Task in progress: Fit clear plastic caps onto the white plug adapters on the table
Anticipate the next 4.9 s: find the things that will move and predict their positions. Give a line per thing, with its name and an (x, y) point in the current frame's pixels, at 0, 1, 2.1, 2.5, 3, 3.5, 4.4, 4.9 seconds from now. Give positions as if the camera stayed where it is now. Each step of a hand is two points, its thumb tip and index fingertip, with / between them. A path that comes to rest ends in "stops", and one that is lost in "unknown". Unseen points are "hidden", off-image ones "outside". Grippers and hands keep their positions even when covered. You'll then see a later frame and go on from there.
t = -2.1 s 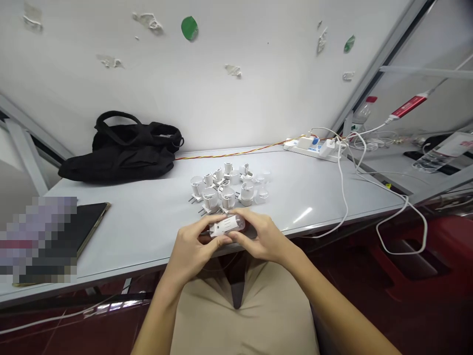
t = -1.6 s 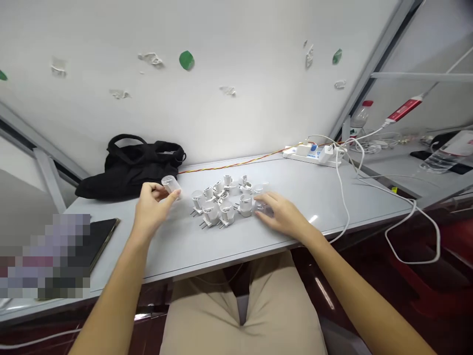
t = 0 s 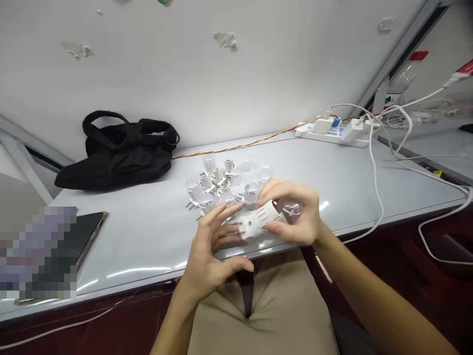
white plug adapter: (257, 221) (234, 229) (233, 229) (235, 230) (234, 231) (237, 229) (292, 178) (292, 179)
clear plastic cap: (290, 209) (267, 213) (255, 222) (264, 219) (256, 224) (256, 223) (297, 172) (297, 173)
left hand: (255, 264)/(229, 207) (238, 240)/(232, 221) (233, 241)/(231, 220) (234, 243)/(233, 222) (234, 241)/(233, 221) (236, 239)/(233, 221) (237, 239)/(241, 239) (240, 233)/(245, 225)
right hand: (264, 226)/(260, 208) (266, 231)/(263, 201) (243, 244)/(242, 221) (256, 237)/(251, 213) (244, 245)/(239, 220) (236, 242)/(234, 218) (283, 176)/(297, 181) (266, 200)/(253, 180)

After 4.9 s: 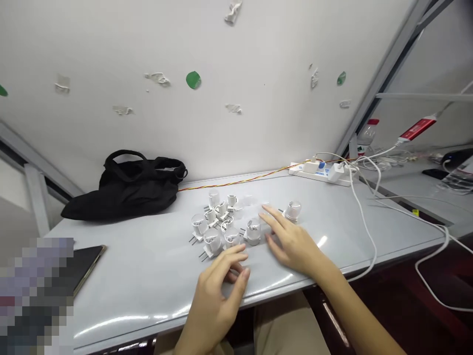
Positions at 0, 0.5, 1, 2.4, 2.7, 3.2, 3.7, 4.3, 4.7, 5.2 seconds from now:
white plug adapter: (221, 211) (221, 211) (221, 211) (240, 270) (246, 274) (247, 270) (247, 272) (270, 210) (272, 220) (273, 219)
clear plastic cap: hidden hidden hidden (279, 257) (273, 265) (274, 262) (270, 267) (273, 240) (274, 227) (276, 213)
left hand: (247, 271)/(250, 262) (249, 275)/(253, 270) (246, 275)/(250, 276) (224, 283)/(230, 261) (233, 287)/(236, 262) (234, 288)/(236, 262) (233, 288)/(237, 263) (237, 282)/(243, 281) (239, 283)/(242, 289) (239, 284)/(242, 290)
right hand: (269, 235)/(257, 215) (278, 221)/(272, 219) (240, 223)/(224, 218) (257, 314)/(267, 254) (241, 322)/(253, 266) (239, 289)/(254, 264) (238, 297)/(239, 269) (273, 214)/(269, 206) (262, 219)/(261, 209) (233, 214)/(228, 204)

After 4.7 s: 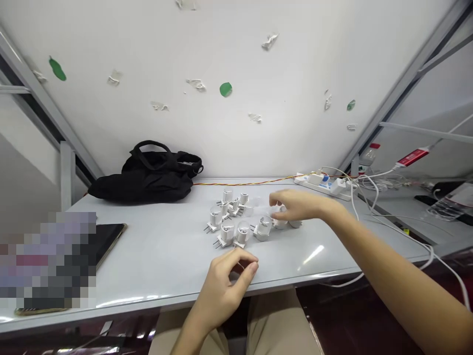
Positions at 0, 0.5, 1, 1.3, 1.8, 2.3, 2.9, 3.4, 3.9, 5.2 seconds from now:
white plug adapter: (243, 200) (243, 200) (252, 191) (257, 233) (258, 264) (263, 257) (248, 250) (248, 251) (254, 253) (262, 259)
clear plastic cap: (282, 225) (283, 214) stops
clear plastic cap: hidden hidden hidden (278, 252) (275, 289) (272, 279) (275, 252) (269, 255) (287, 250) (280, 257)
left hand: (255, 263)/(256, 271) (255, 264)/(256, 271) (252, 262)/(254, 269) (257, 281)/(241, 240) (261, 291)/(258, 249) (247, 264)/(257, 251) (242, 252)/(239, 246) (246, 253)/(240, 249) (251, 254)/(248, 248) (266, 270)/(261, 253)
right hand: (273, 216)/(272, 208) (245, 209)/(241, 200) (251, 192)/(252, 194) (269, 238)/(270, 236) (261, 273)/(262, 267) (257, 271)/(263, 263) (264, 263)/(267, 247) (256, 275)/(258, 257) (273, 266)/(271, 241) (263, 266)/(261, 253)

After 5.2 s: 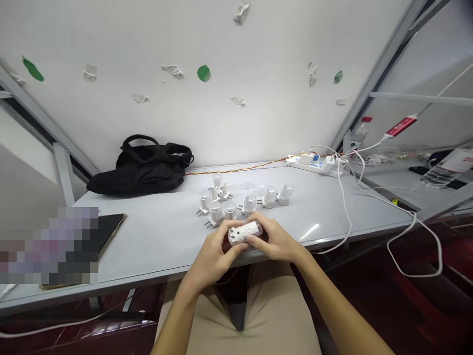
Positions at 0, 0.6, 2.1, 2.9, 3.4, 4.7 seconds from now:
white plug adapter: (243, 233) (244, 237) hidden hidden (259, 182) (259, 182)
white plug adapter: (223, 191) (223, 191) (223, 191) (232, 192) (241, 213) (245, 230)
clear plastic cap: (258, 229) (261, 233) hidden hidden (261, 177) (261, 177)
clear plastic cap: hidden hidden hidden hidden (269, 203) (263, 224)
left hand: (247, 242)/(245, 228) (252, 253)/(243, 225) (251, 257)/(249, 246) (248, 249)/(248, 244) (243, 245)/(227, 214) (243, 237)/(243, 227)
right hand: (246, 239)/(246, 229) (245, 247)/(244, 233) (239, 182)/(238, 184) (235, 184)/(239, 188) (249, 201)/(255, 211) (243, 239)/(265, 220)

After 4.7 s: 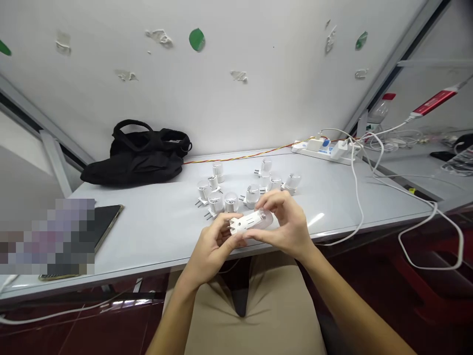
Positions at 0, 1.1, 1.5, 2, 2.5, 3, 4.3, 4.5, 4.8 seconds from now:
white plug adapter: (245, 223) (242, 220) (242, 220) (243, 220) (244, 221) (244, 221) (247, 179) stops
clear plastic cap: (265, 218) (260, 212) (260, 212) (260, 212) (263, 216) (260, 216) (249, 173) stops
left hand: (243, 231)/(244, 219) (239, 228)/(240, 218) (239, 229)/(240, 218) (239, 229)/(240, 218) (238, 230)/(241, 218) (241, 231)/(241, 218) (246, 238)/(249, 234) stops
right hand: (243, 235)/(268, 213) (252, 227)/(259, 207) (252, 226)/(257, 206) (251, 227)/(257, 207) (251, 229)/(247, 208) (250, 232)/(243, 206) (269, 180)/(256, 174) (268, 178)/(256, 173) (259, 155)/(259, 160)

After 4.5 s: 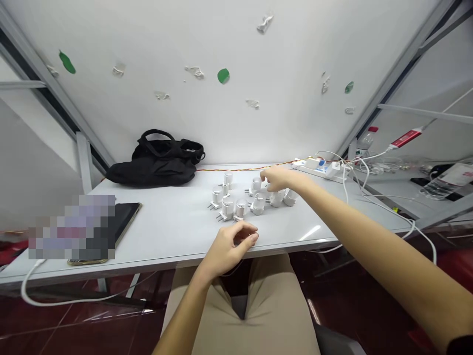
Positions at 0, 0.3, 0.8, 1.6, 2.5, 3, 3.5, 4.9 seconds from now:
white plug adapter: (225, 189) (225, 189) (227, 184) (256, 183) (249, 225) (248, 226) (252, 226) (255, 229)
clear plastic cap: hidden hidden hidden (283, 181) (277, 224) (294, 237) (332, 264) (268, 224)
left hand: (258, 235)/(258, 234) (257, 235)/(258, 235) (257, 235)/(258, 235) (253, 233)/(241, 208) (254, 231)/(251, 219) (256, 234)/(250, 223) (255, 233)/(252, 222) (258, 235)/(257, 224)
right hand: (274, 188)/(263, 183) (268, 168)/(267, 172) (234, 185)/(226, 178) (263, 178)/(269, 184) (265, 225)/(267, 221) unknown

